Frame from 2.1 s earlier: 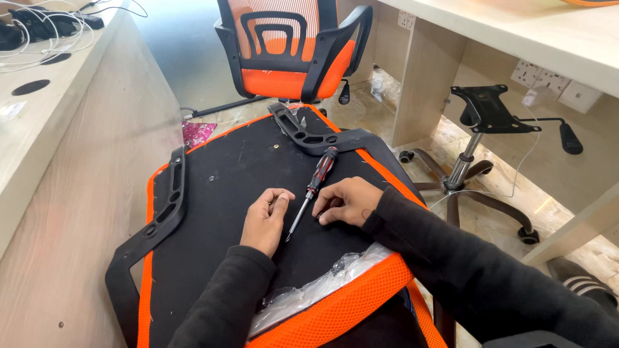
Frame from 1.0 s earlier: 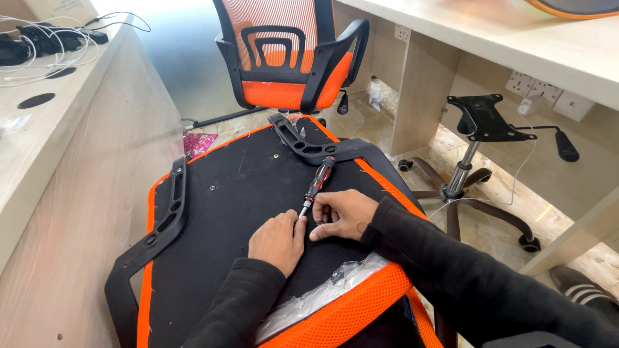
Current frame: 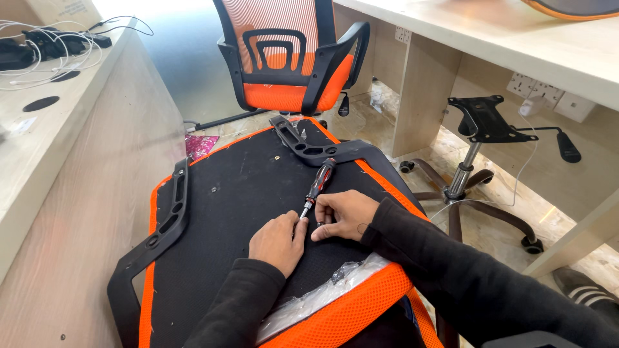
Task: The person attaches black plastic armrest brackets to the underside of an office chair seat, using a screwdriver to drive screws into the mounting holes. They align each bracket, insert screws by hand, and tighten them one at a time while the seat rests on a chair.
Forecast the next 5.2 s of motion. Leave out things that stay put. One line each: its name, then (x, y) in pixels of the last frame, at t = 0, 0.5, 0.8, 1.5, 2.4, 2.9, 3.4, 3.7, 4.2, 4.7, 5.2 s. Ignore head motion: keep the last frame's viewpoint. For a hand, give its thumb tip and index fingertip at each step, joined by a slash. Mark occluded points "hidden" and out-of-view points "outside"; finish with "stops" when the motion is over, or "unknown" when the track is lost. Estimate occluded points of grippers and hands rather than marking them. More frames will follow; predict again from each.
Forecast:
right hand: (318, 239)/(328, 224) (317, 234)/(319, 223) (318, 232)/(317, 223) (316, 237)/(327, 223) (317, 234)/(324, 224) (317, 233)/(315, 225) (318, 234)/(323, 224) (320, 233)/(327, 223) (317, 234)/(315, 225) (318, 237)/(325, 224) (318, 236)/(326, 223)

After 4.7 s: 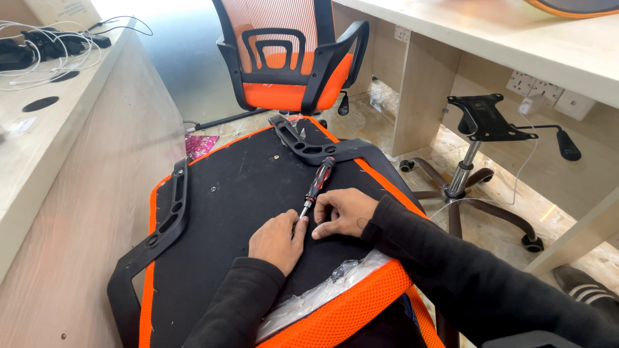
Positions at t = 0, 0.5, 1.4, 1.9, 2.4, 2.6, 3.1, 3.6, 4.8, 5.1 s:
red and black screwdriver: (313, 192) (313, 192) (313, 192) (314, 171) (338, 155) (328, 164) (319, 169) (303, 174) (312, 170) (309, 173)
left hand: (305, 219)/(295, 229) (305, 219)/(295, 230) (306, 219)/(296, 229) (307, 203)/(306, 210) (330, 229)/(318, 218) (332, 230)/(321, 216) (326, 234)/(317, 221) (323, 225)/(327, 218) stops
right hand: (318, 236)/(325, 223) (318, 235)/(325, 222) (317, 236)/(327, 221) (312, 196)/(303, 195) (329, 179)/(327, 175) (323, 190)/(321, 187) (317, 196)/(316, 196) (309, 202)/(303, 201) (312, 200)/(306, 200) (311, 203)/(313, 203)

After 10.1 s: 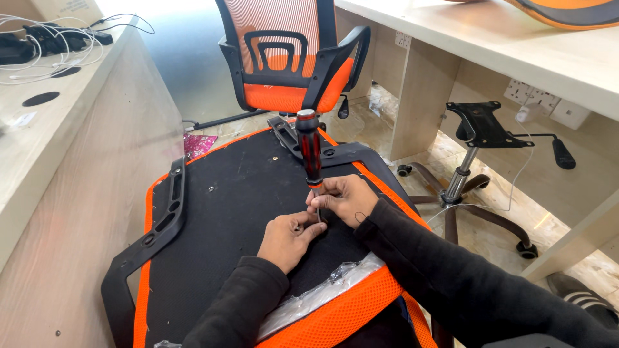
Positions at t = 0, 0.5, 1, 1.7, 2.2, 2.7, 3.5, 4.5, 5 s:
red and black screwdriver: (314, 178) (314, 179) (317, 175) (316, 185) (320, 180) (317, 179) (311, 180) (256, 212) (257, 223)
silver screw: (291, 225) (287, 223) hidden hidden hidden hidden hidden (202, 260) (202, 259)
left hand: (322, 228)/(321, 223) (312, 216)/(315, 209) (300, 209)/(308, 208) (317, 229)/(320, 220) (282, 204)/(295, 206) (303, 222)/(302, 208) (323, 234)/(320, 228) (206, 271)/(222, 238) (201, 248)/(197, 227)
right hand: (314, 201)/(310, 201) (312, 204)/(311, 203) (315, 198)/(310, 193) (315, 209)/(321, 203) (316, 210)/(322, 200) (317, 201)/(312, 200) (315, 189)/(305, 180) (262, 220)/(258, 210) (252, 240)/(250, 222)

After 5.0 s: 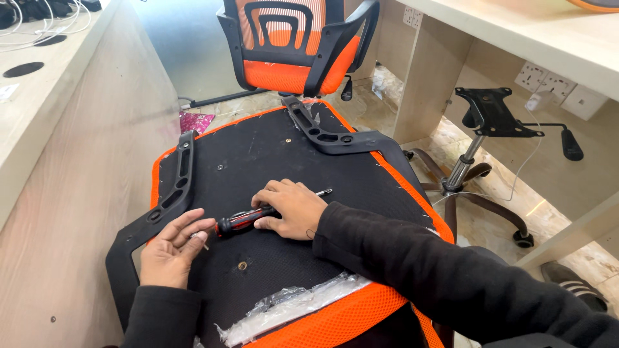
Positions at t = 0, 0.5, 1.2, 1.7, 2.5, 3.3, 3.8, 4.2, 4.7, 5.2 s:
silver screw: (204, 246) (209, 236) (216, 236) (235, 255) (233, 259) hidden hidden (234, 261) stops
left hand: (203, 234)/(199, 212) (203, 231)/(198, 209) (202, 228)/(208, 210) (216, 240)/(214, 216) stops
right hand: (257, 227)/(255, 208) (211, 242)/(215, 230) (221, 246)/(224, 223) (237, 263)/(233, 258) (230, 276)/(234, 262) (222, 274)/(224, 263) (231, 278)/(242, 257) (234, 281)/(247, 256) (224, 275)/(227, 262) (230, 283)/(242, 260)

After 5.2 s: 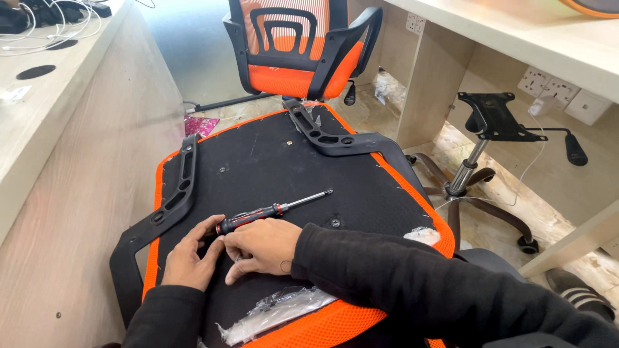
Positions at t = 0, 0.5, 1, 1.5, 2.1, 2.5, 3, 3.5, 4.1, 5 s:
red and black screwdriver: (271, 210) (267, 214) (246, 177) (197, 195) (208, 201) (202, 212) (195, 214) (201, 215) (196, 213) (198, 209)
left hand: (222, 239)/(220, 215) (228, 242)/(226, 244) (245, 267)/(243, 257) (244, 267)/(239, 259) (246, 266)/(241, 262) (245, 268)/(236, 263) (238, 257)/(241, 254) stops
right hand: (234, 281)/(246, 259) (278, 223)/(271, 208) (246, 192)/(239, 184) (209, 212)/(186, 195) (218, 217)/(195, 199) (212, 227)/(193, 201) (218, 234)/(208, 233) (213, 241)/(212, 237) (212, 235)/(210, 232) (211, 233)/(214, 228)

